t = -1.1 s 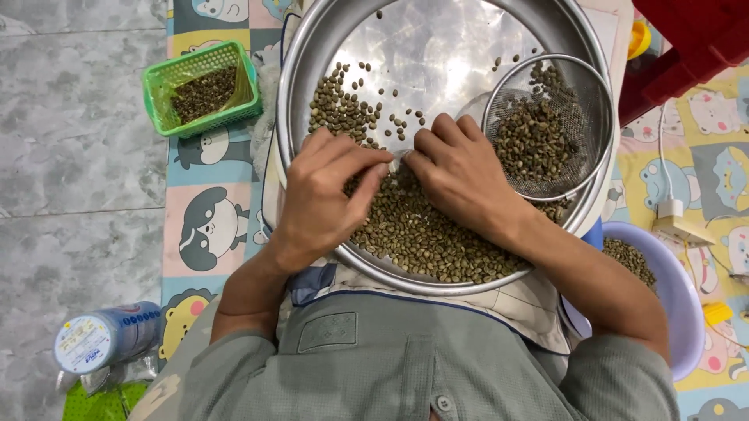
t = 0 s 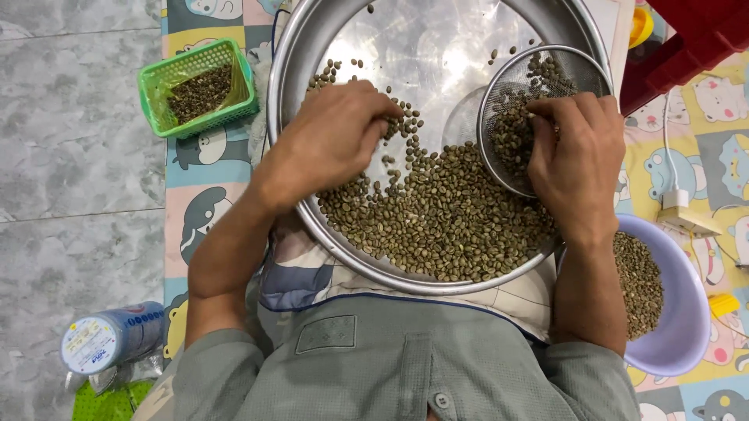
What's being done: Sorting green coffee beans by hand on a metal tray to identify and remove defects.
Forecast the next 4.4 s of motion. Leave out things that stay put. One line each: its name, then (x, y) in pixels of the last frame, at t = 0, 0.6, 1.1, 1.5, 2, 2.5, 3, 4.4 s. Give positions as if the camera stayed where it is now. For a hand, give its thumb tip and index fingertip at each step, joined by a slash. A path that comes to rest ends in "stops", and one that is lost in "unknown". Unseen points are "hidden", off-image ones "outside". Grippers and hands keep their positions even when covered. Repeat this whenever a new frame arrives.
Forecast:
pile of green coffee beans: (421, 210) (416, 186) (412, 190) (401, 172) (413, 176) (407, 185) stops
left hand: (378, 120)/(395, 117) (410, 221)/(436, 223) (425, 196)/(438, 183) (451, 239)/(468, 237) (376, 194)/(414, 195) (361, 204)/(382, 212) (362, 181)/(363, 202) (371, 189)/(369, 202)
right hand: (538, 116)/(535, 108) (494, 161)/(482, 162) (506, 158)/(496, 163) (511, 164)/(502, 174) (428, 268)/(421, 209) (427, 249)/(417, 200) (419, 246)/(409, 222) (429, 192)/(427, 185)

